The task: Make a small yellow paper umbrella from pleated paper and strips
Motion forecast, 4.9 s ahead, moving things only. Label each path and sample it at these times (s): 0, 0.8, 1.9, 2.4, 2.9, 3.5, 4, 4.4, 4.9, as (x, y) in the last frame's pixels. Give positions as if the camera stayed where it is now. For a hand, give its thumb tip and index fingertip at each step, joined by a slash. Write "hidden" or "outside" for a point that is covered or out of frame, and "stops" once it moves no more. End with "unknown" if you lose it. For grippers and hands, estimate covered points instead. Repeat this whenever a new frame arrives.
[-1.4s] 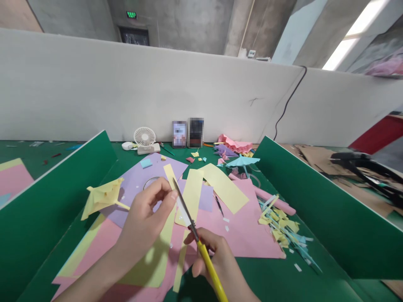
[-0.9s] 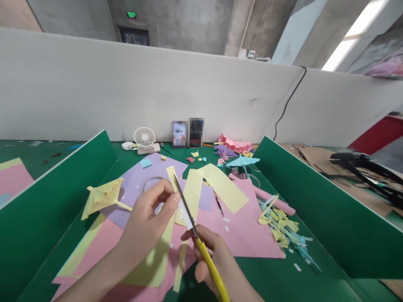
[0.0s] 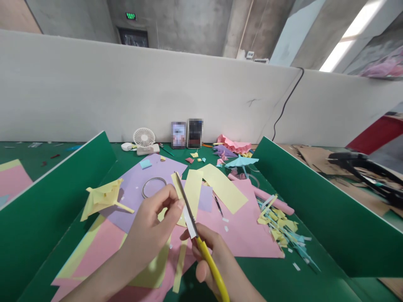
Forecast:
scissors with red and yellow handles: (196, 235) (203, 230) (216, 228) (214, 230) (214, 229) (211, 230) (224, 215) (208, 205) (216, 203)
narrow yellow paper strip: (177, 187) (188, 209) (183, 192) (185, 197) (185, 196) (185, 199) (182, 187) (186, 200) (189, 208)
short white tape strip: (190, 223) (191, 230) (223, 280) stops
left hand: (179, 198)/(172, 216) (185, 204)/(180, 219) (184, 188)/(181, 200) (185, 196)/(182, 208) (184, 197)/(181, 208) (186, 198)/(182, 209) (185, 187)/(182, 195) (186, 192)/(182, 206) (205, 209)/(199, 219)
right hand: (202, 279)/(182, 242) (215, 259)/(192, 245) (209, 263)/(205, 234) (205, 258)/(203, 236) (208, 261)/(203, 236) (207, 234)/(201, 238) (217, 218)/(208, 222) (192, 214)/(194, 216) (201, 209)/(210, 223)

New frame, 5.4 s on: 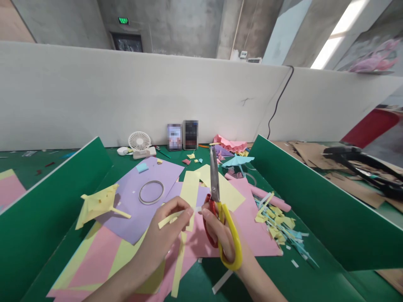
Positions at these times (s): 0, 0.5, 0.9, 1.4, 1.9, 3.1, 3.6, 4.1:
scissors with red and yellow handles: (217, 202) (193, 226) (192, 229) (193, 229) (198, 224) (192, 232) stops
narrow yellow paper strip: (173, 217) (145, 198) (152, 201) (154, 203) (157, 206) stops
left hand: (191, 206)/(187, 222) (161, 187)/(162, 204) (168, 191)/(168, 210) (171, 192)/(169, 212) (175, 192)/(174, 213) (171, 195)/(174, 213) stops
right hand: (203, 206)/(204, 218) (184, 274)/(183, 223) (179, 252)/(180, 230) (183, 237)/(182, 232) (196, 246)/(189, 233) (195, 266)/(182, 235) (197, 264)/(180, 237) (188, 259)/(179, 240)

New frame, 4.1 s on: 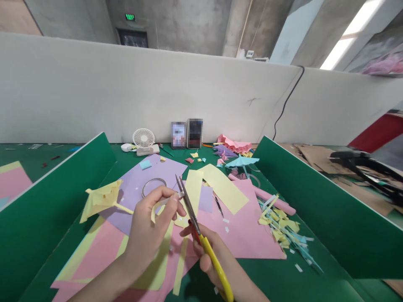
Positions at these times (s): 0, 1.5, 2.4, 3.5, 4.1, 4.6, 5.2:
scissors with red and yellow handles: (198, 231) (237, 198) (226, 202) (235, 236) (236, 232) (239, 230) (239, 230)
narrow yellow paper strip: (162, 202) (199, 220) (209, 226) (202, 219) (198, 216) stops
left hand: (177, 194)/(178, 211) (208, 220)/(206, 232) (209, 224)/(206, 238) (208, 217)/(207, 228) (205, 211)/(206, 225) (203, 210)/(202, 222) (203, 211)/(201, 220)
right hand: (194, 259)/(183, 238) (221, 206)/(223, 212) (208, 207)/(212, 219) (239, 246)/(237, 235) (247, 241)/(245, 245) (238, 277)/(228, 281) (243, 276)/(234, 281)

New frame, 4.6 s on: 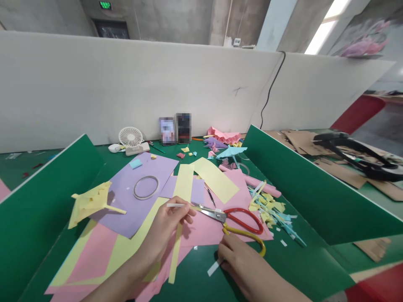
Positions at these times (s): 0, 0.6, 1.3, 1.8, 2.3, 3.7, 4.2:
narrow yellow paper strip: (185, 206) (184, 207) (190, 211) (191, 207) (182, 203) (193, 207) (193, 207)
short white tape strip: (215, 265) (216, 264) (206, 214) (202, 208) (193, 203) (204, 202) (204, 202)
left hand: (191, 202)/(191, 213) (192, 203)/(190, 211) (195, 207)/(192, 220) (194, 205)/(194, 212) (184, 195)/(185, 205) (193, 204)/(198, 211) (193, 205)/(198, 209)
right hand: (229, 258)/(221, 264) (233, 258)/(226, 263) (206, 213)/(219, 203) (204, 197)/(213, 193) (199, 206)/(215, 209) (200, 204)/(212, 201) (201, 204)/(211, 202)

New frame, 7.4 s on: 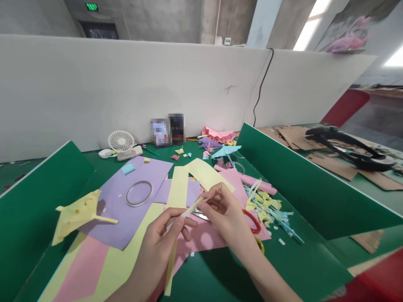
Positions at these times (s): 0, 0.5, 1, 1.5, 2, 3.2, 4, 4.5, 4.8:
scissors with red and yellow handles: (222, 218) (222, 218) (222, 218) (222, 218) (222, 218) (221, 220) (208, 244) (197, 256) (197, 255)
narrow yellow paper strip: (188, 212) (191, 212) (191, 213) (191, 216) (189, 213) (164, 213) (149, 219) (151, 230) (155, 231)
left hand: (183, 214)/(188, 217) (187, 214)/(191, 221) (193, 217)/(189, 204) (194, 217)/(191, 235) (184, 209)/(189, 200) (167, 208)/(169, 225) (153, 216)/(155, 228) (157, 225)/(156, 246) (161, 226)/(162, 241)
right hand: (199, 201)/(209, 200) (202, 198)/(210, 199) (201, 203)/(203, 200) (196, 206)/(200, 204) (197, 206)/(194, 210) (233, 229)/(226, 220) outside/(204, 252) outside/(190, 266) outside/(187, 261)

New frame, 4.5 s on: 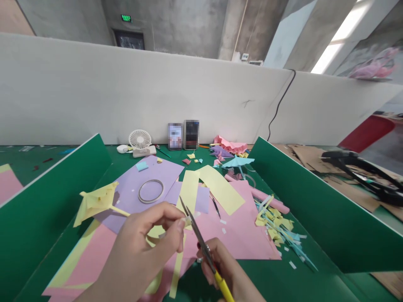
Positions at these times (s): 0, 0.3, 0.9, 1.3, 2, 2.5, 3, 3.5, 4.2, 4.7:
scissors with red and yellow handles: (210, 261) (210, 260) (210, 260) (211, 260) (241, 235) (246, 219) (241, 217) (235, 214) (239, 217) (236, 215)
narrow yellow paper strip: (176, 225) (179, 227) (180, 226) (181, 226) (189, 237) (198, 238) (196, 225) (198, 216) (192, 213) (197, 208)
left hand: (182, 221)/(181, 240) (185, 223)/(185, 237) (183, 225)/(185, 237) (182, 223)/(183, 238) (200, 231)/(198, 244) (205, 242)/(199, 245) (195, 210)/(192, 210) (198, 215)/(194, 230) (190, 216)/(188, 230) (196, 223)/(193, 241)
right hand: outside/(203, 269) outside/(201, 263) outside/(203, 266) (201, 270)/(206, 267) (232, 245)/(221, 232) (218, 227)/(226, 231) (214, 224)/(217, 230) (207, 218)/(208, 223) (203, 228)/(205, 232) (205, 222)/(208, 227)

